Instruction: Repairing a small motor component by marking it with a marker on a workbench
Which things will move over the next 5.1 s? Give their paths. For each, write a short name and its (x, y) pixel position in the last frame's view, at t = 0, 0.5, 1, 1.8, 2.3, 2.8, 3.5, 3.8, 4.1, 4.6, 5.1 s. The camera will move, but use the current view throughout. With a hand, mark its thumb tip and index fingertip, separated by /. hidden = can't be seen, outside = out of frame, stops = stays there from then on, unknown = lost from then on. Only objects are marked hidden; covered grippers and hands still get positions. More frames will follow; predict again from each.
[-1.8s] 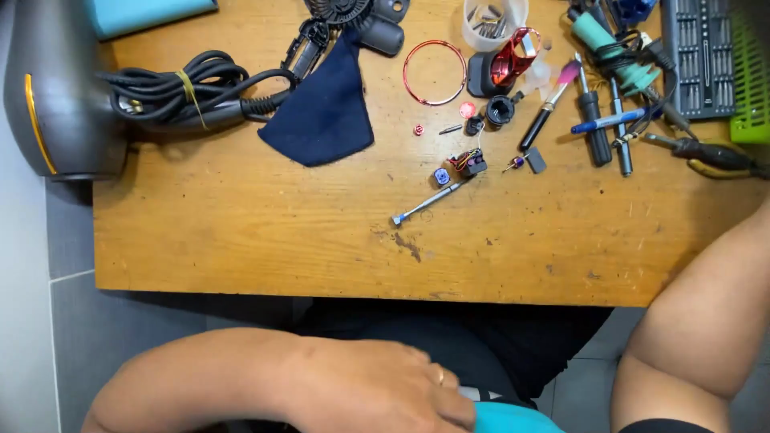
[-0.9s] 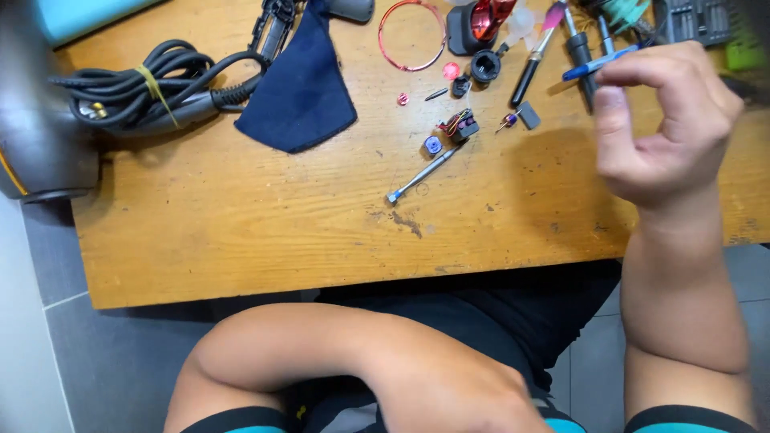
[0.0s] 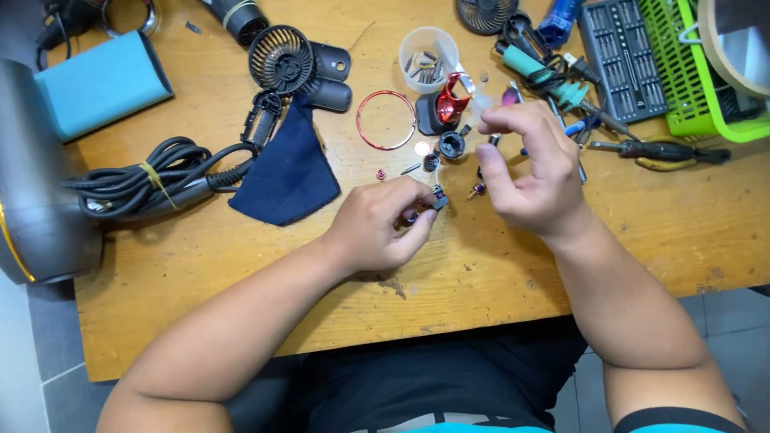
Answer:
navy blue cloth: (286, 174) (286, 174) (286, 174) (230, 244) (217, 243) stops
gray motor casing with blue end: (410, 216) (410, 216) (410, 216) (408, 217) (492, 131) (455, 173) (431, 149) (432, 151) (432, 151) (456, 185) (457, 177)
small purple and copper motor rotor: (478, 189) (478, 189) (478, 189) (478, 189) (478, 189) hidden hidden hidden (482, 160) (481, 157) (499, 147)
left hand: (430, 210)/(431, 200) (402, 195)/(388, 200) (380, 202)/(367, 210) (251, 283)/(238, 268) (433, 204)/(430, 182) (455, 183)/(458, 148) (435, 162)/(441, 132) (434, 165)/(441, 132) (435, 168)/(435, 138) (453, 200)/(463, 174) (457, 194)/(462, 168)
right hand: (485, 138)/(486, 114) (462, 167)/(443, 162) (431, 220)/(430, 180) (404, 221)/(409, 203) (501, 133)/(492, 118) (469, 173)/(449, 154) (471, 202)/(465, 188) (472, 193)/(471, 184) (488, 162)/(487, 156) (488, 156)/(489, 146) (518, 132)/(519, 126)

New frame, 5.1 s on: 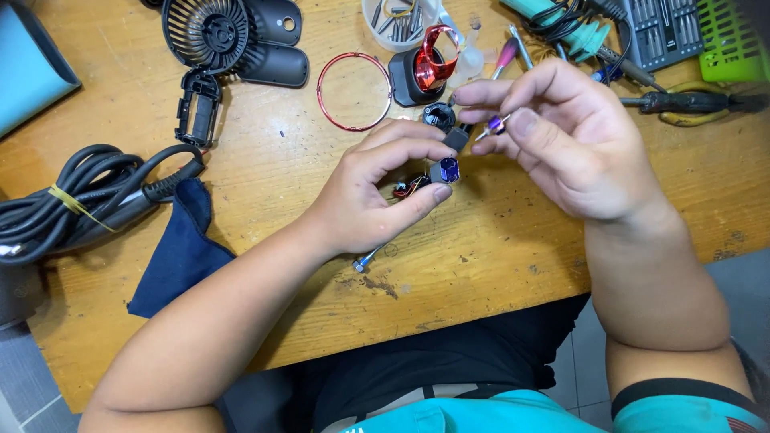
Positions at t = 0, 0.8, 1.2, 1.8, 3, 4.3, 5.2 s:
gray motor casing with blue end: (445, 171) (438, 159) (427, 167) (433, 171) (435, 175) (443, 186) (446, 189)
small purple and copper motor rotor: (496, 125) (513, 139) (497, 148) (455, 172) (443, 174) hidden hidden
left hand: (446, 190)/(451, 156) (437, 176)/(446, 145) (437, 181)/(424, 147) (439, 181)/(429, 153) (441, 186)/(433, 156) (459, 208)/(433, 170) (456, 214)/(435, 179)
right hand: (521, 107)/(521, 99) (525, 126)/(523, 124) (504, 154)/(495, 150) (464, 178)/(472, 165) (448, 183)/(449, 175) (463, 175)/(456, 167) (463, 184)/(461, 174)

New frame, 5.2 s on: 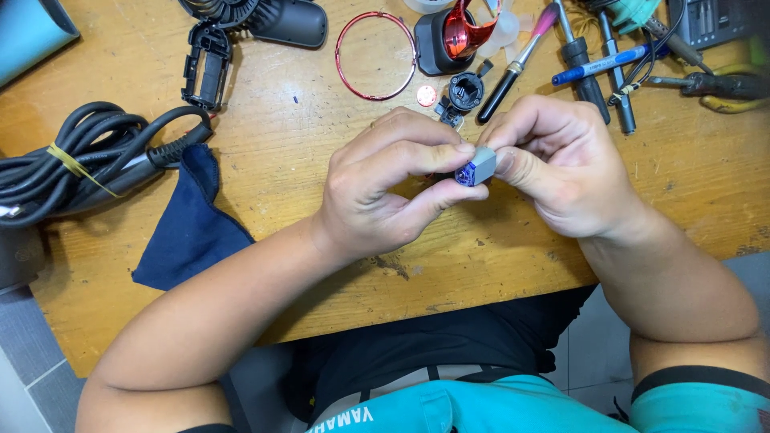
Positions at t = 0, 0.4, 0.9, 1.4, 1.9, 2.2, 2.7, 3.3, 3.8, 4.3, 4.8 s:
gray motor casing with blue end: (476, 167) (468, 150) (468, 155) (420, 108) (440, 116) (440, 120) (437, 109) (446, 115) (450, 134) (456, 136) (456, 138)
small purple and copper motor rotor: hidden hidden hidden hidden hidden hidden hidden (423, 118) (428, 138) (432, 143) (432, 146)
translucent plastic fan blade: (504, 28) (504, 28) (504, 28) (504, 28) (504, 28) (504, 28) (511, 46) (578, 25) (498, 110) (477, 122) (479, 125)
left hand: (484, 195)/(467, 155) (472, 178)/(455, 129) (472, 186)/(452, 143) (431, 123)/(411, 90) (455, 130)/(441, 94) (459, 134)/(448, 95) (454, 130)/(448, 87) (444, 129)/(440, 89) (455, 152)/(440, 114) (460, 157)/(446, 121) (459, 161)/(445, 123)
right hand: (491, 163)/(489, 153) (490, 150)/(484, 132) (487, 154)/(489, 143) (606, 23)/(620, 7) (506, 45)/(511, 8) (496, 52)/(497, 12) (513, 59)/(498, 17) (576, 33)/(575, 2) (512, 127)/(499, 81) (484, 151)/(483, 105) (485, 153)/(475, 107)

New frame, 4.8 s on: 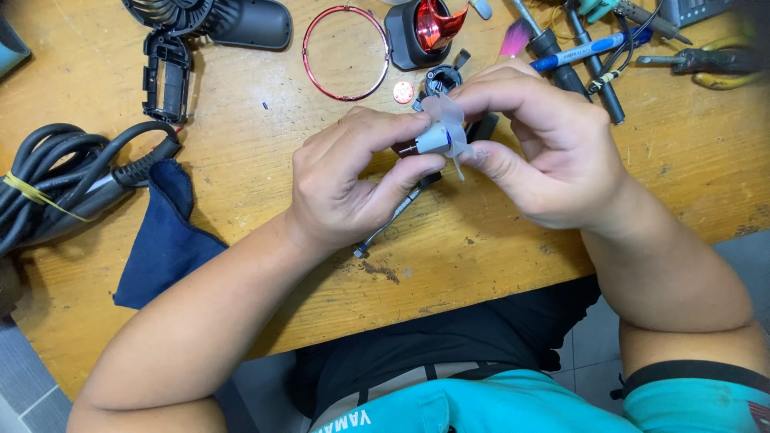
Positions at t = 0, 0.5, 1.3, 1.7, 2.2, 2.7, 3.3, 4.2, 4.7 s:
gray motor casing with blue end: (433, 138) (432, 140) (432, 136) (430, 138) (423, 148) (427, 153) (427, 138) (416, 123) (434, 136)
translucent plastic fan blade: (452, 126) (452, 127) (448, 124) (445, 128) (444, 146) (443, 147) (442, 129) (437, 122) (447, 124)
left hand: (438, 162)/(419, 123) (441, 163)/(421, 124) (444, 161)/(418, 124) (439, 162)/(419, 128) (424, 170)/(422, 133) (435, 177)/(420, 138) (436, 159)/(419, 122) (417, 142)/(406, 103) (431, 152)/(423, 120)
right hand: (464, 153)/(451, 104) (465, 152)/(449, 98) (464, 143)/(449, 97) (461, 148)/(460, 100) (442, 172)/(453, 136) (451, 174)/(457, 128) (456, 158)/(459, 99) (474, 156)/(479, 87) (443, 164)/(467, 80)

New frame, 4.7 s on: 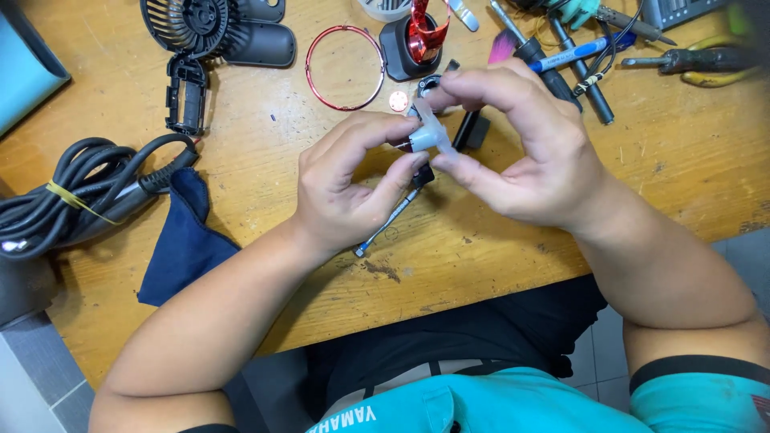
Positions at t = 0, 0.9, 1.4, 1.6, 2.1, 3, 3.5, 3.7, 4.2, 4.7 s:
gray motor casing with blue end: (422, 140) (429, 138) (435, 140) (432, 140) (486, 74) (433, 131) stops
small purple and copper motor rotor: (403, 144) (411, 141) (417, 143) (414, 142) (397, 115) (381, 119) (363, 103) (368, 104) (392, 115) (405, 116)
translucent plastic fan blade: (434, 127) (466, 66) stops
blue marker pen: (575, 54) (575, 54) (575, 54) (575, 54) (575, 54) (575, 54) (562, 59) (577, 26) (520, 0) (613, 4)
blue marker cap: (538, 66) (538, 66) (538, 66) (538, 66) (538, 66) (538, 66) (524, 70) (554, 15) (521, 48) (477, 94)
left hand: (420, 154)/(410, 124) (423, 152)/(416, 120) (401, 145)/(414, 141) (401, 142)/(412, 145) (381, 124)/(394, 135) (369, 128)/(375, 140) (348, 115)/(352, 123) (351, 113)/(357, 122) (373, 124)/(379, 133) (387, 128)/(397, 131)
right hand: (432, 165)/(446, 86) (430, 164)/(438, 94) (439, 143)/(433, 121) (442, 141)/(432, 121) (489, 82)/(489, 53) (539, 47)/(553, 37) (543, 83)/(557, 42) (567, 44)/(575, 24) (528, 35)/(508, 28) (568, 23)/outside

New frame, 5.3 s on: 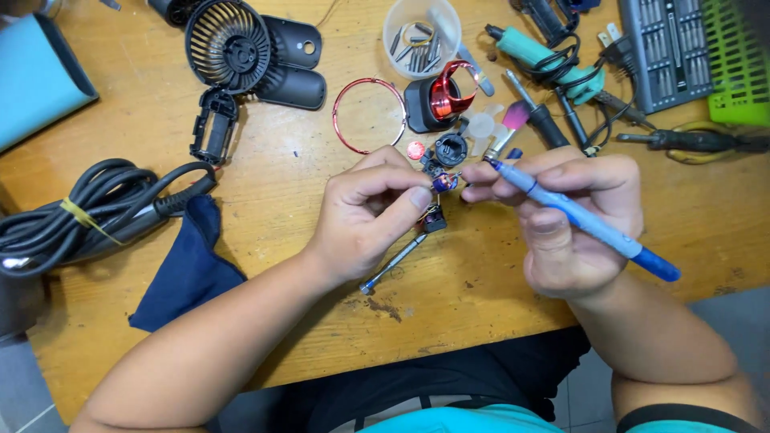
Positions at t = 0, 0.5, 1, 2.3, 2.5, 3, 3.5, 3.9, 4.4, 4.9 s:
small purple and copper motor rotor: (443, 183) (462, 230) (448, 222) (446, 217) (446, 216) (446, 216) (445, 216) (454, 227) stops
blue marker pen: (584, 219) (593, 270) (582, 287) (552, 282) (553, 283) (564, 283) (560, 283) (597, 265) (589, 260) (576, 265)
left hand: (426, 195)/(435, 188) (448, 235)/(450, 223) (437, 232)/(436, 233) (434, 228)/(436, 235) (433, 226)/(435, 235) (434, 226)/(434, 235) stops
right hand: (544, 207)/(552, 175) (556, 264)/(547, 234) (529, 271)/(546, 249) (496, 267)/(515, 241) (499, 266)/(517, 241) (507, 267)/(525, 241) (501, 267)/(522, 240) (533, 265)/(538, 234) (499, 257)/(514, 229) (491, 260)/(506, 233)

